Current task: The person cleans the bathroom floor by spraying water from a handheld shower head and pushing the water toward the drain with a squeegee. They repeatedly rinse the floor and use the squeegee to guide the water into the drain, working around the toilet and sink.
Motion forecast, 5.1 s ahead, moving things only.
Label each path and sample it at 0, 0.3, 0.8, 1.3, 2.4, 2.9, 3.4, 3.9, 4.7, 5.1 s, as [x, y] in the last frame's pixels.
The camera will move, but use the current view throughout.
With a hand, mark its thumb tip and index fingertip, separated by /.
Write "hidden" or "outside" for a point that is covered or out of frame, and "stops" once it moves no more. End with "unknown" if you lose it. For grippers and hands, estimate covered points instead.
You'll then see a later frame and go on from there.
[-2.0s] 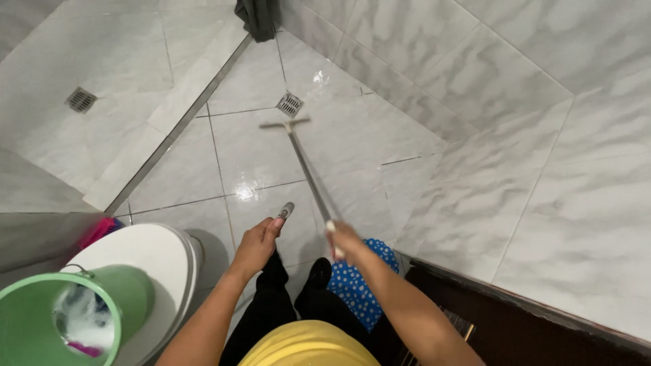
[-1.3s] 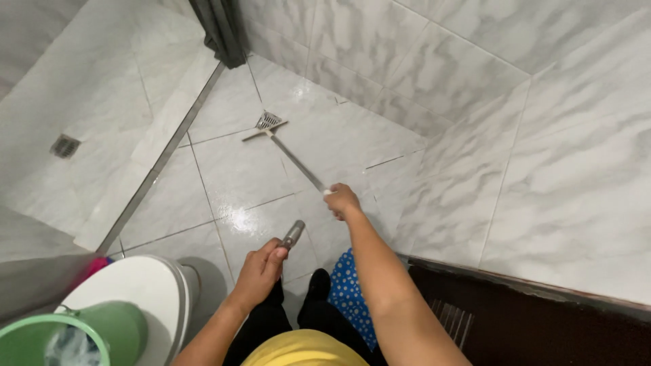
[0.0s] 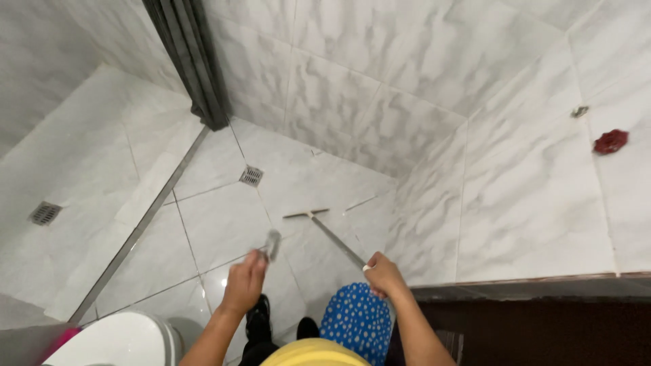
long-handled floor squeegee: [339, 242] [345, 248] [349, 252] [352, 257] [350, 256] [352, 255] [353, 258] [350, 263] [339, 281] [331, 281]
chrome handheld sprayer with hose: [270, 247] [244, 260] [257, 262] [211, 278] [290, 263] [300, 264] [318, 273] [316, 274] [249, 303] [239, 311]
left hand: [260, 264]/[266, 263] [247, 268]/[255, 288] [248, 274]/[272, 275] [207, 305]/[232, 273] [276, 273]/[300, 288] [292, 271]/[304, 293] [312, 278]/[311, 305] [314, 281]/[312, 299] [244, 307]/[251, 321] [237, 321]/[243, 322]
right hand: [371, 271]/[371, 270] [379, 277]/[377, 275] [383, 286]/[379, 281] [383, 286]/[382, 284] [379, 291]/[378, 285] [381, 298]/[379, 290] [376, 303]/[379, 297] [374, 311]/[376, 300] [378, 290]/[367, 287] [371, 289]/[360, 290]

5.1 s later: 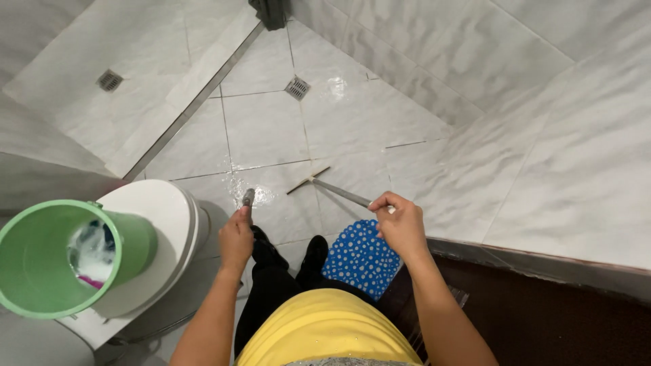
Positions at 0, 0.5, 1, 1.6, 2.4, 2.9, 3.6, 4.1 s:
long-handled floor squeegee: [343, 193] [312, 176] [301, 180] [305, 182] [313, 183] [315, 186] [319, 184] [322, 180]
chrome handheld sprayer with hose: [248, 201] [222, 184] [213, 188] [226, 187] [249, 178] [252, 177] [235, 183] [256, 191]
left hand: [244, 209]/[251, 213] [219, 192]/[229, 199] [211, 197]/[230, 212] [224, 196]/[240, 211] [246, 188]/[259, 203] [247, 186]/[261, 202] [229, 184]/[244, 203] [247, 195]/[261, 218]
right hand: [381, 212]/[370, 210] [324, 169]/[322, 163] [311, 177]/[306, 170] [320, 179]/[313, 169] [326, 180]/[320, 175] [328, 183]/[322, 176] [337, 181]/[331, 170] [346, 174]/[341, 165]

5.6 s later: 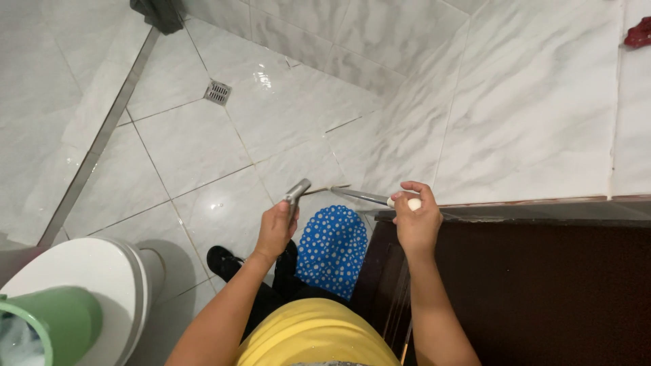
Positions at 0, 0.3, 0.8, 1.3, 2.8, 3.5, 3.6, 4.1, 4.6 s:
long-handled floor squeegee: [364, 196] [363, 195] [357, 194] [352, 190] [249, 187] [178, 187] [153, 181] [121, 187] [135, 151]
chrome handheld sprayer with hose: [295, 194] [281, 191] [275, 188] [262, 186] [187, 228] [116, 230] [105, 231] [80, 227] [111, 181]
left hand: [284, 201]/[299, 220] [266, 198]/[289, 219] [261, 194]/[279, 216] [248, 194]/[270, 217] [182, 238]/[203, 253] [115, 238]/[143, 248] [105, 238]/[133, 245] [77, 235]/[109, 240] [104, 186]/[133, 201]
right hand: [400, 195]/[402, 187] [396, 195]/[397, 186] [389, 192]/[389, 184] [382, 184]/[381, 176] [311, 226]/[305, 214] [249, 208]/[249, 200] [225, 204]/[224, 193] [202, 204]/[203, 195] [211, 149]/[214, 145]

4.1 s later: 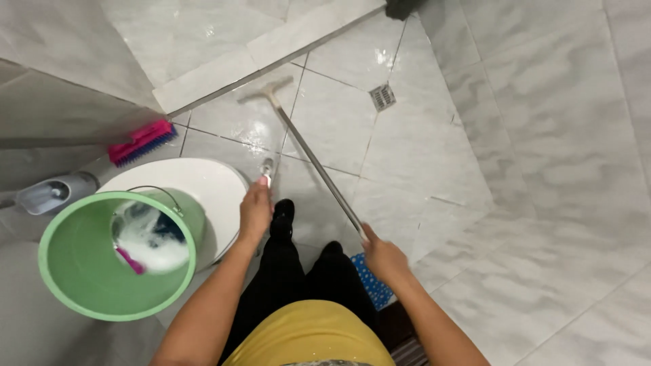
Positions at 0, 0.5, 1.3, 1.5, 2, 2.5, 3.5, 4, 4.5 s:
long-handled floor squeegee: [315, 165] [349, 149] [416, 145] [401, 106] [404, 101] [432, 108] [452, 97] [434, 102] [356, 129]
chrome handheld sprayer with hose: [267, 172] [331, 175] [396, 173] [384, 158] [398, 156] [415, 156] [413, 149] [405, 145] [315, 176]
left hand: [263, 180]/[273, 195] [328, 180]/[327, 200] [396, 183]/[382, 193] [387, 167]/[373, 179] [399, 166]/[384, 176] [417, 167]/[403, 170] [413, 159]/[400, 165] [408, 154]/[397, 163] [317, 187]/[326, 196]
right hand: [366, 242]/[364, 226] [410, 210]/[407, 199] [452, 211]/[441, 195] [433, 166]/[426, 154] [440, 166]/[434, 153] [468, 179]/[464, 166] [474, 163]/[468, 153] [456, 168]/[453, 156] [409, 185]/[399, 169]

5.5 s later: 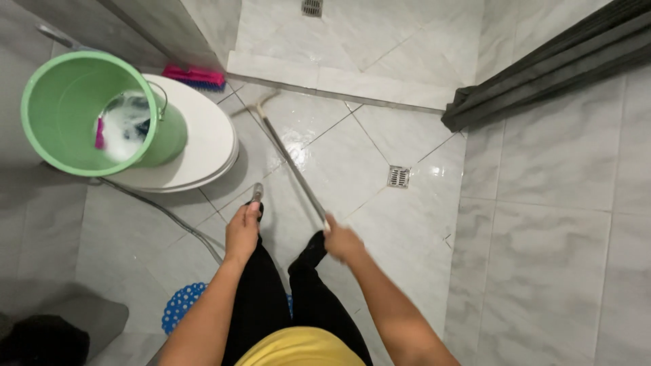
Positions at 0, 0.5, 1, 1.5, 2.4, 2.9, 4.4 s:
long-handled floor squeegee: [293, 168] [327, 218] [291, 211] [255, 239] [288, 245] [282, 281] [176, 329]
chrome handheld sprayer with hose: [256, 194] [282, 203] [305, 226] [262, 267] [249, 229] [230, 251] [198, 286]
left hand: [253, 206]/[260, 218] [280, 217]/[276, 209] [299, 253]/[290, 244] [252, 292]/[248, 288] [296, 289]/[283, 275] [256, 322]/[265, 317] [246, 364]/[225, 353]
right hand: [326, 232]/[329, 216] [363, 303]/[362, 283] [289, 258]/[300, 237] [241, 285]/[251, 269] [235, 245]/[247, 238] [234, 266]/[241, 239] [201, 285]/[208, 288]

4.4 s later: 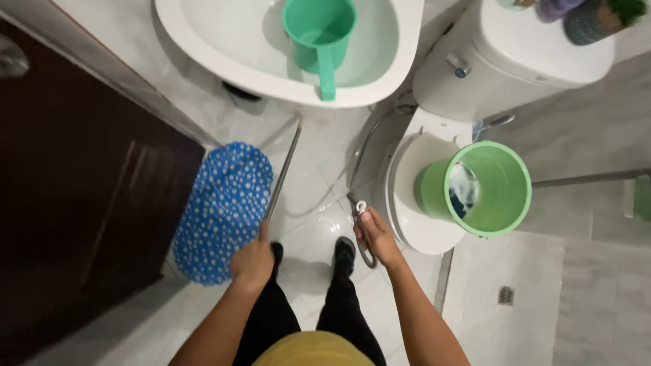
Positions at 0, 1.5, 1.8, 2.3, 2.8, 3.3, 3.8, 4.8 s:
long-handled floor squeegee: [282, 175] [281, 219] [299, 190] [301, 203] [305, 211] [289, 207] [190, 274] [251, 273]
chrome handheld sprayer with hose: [359, 206] [352, 233] [361, 230] [377, 222] [386, 216] [332, 241] [245, 295] [330, 279]
left hand: [262, 250]/[262, 224] [248, 318]/[249, 287] [286, 261]/[283, 237] [284, 284]/[281, 259] [279, 306]/[276, 277] [254, 293]/[257, 266] outside/[164, 342] [239, 358]/[237, 333]
right hand: [367, 212]/[355, 214] [357, 243]/[347, 242] [365, 240]/[355, 239] [379, 233]/[370, 230] [389, 227]/[381, 222] [339, 249]/[330, 248] [253, 303]/[245, 307] [336, 289]/[328, 291]

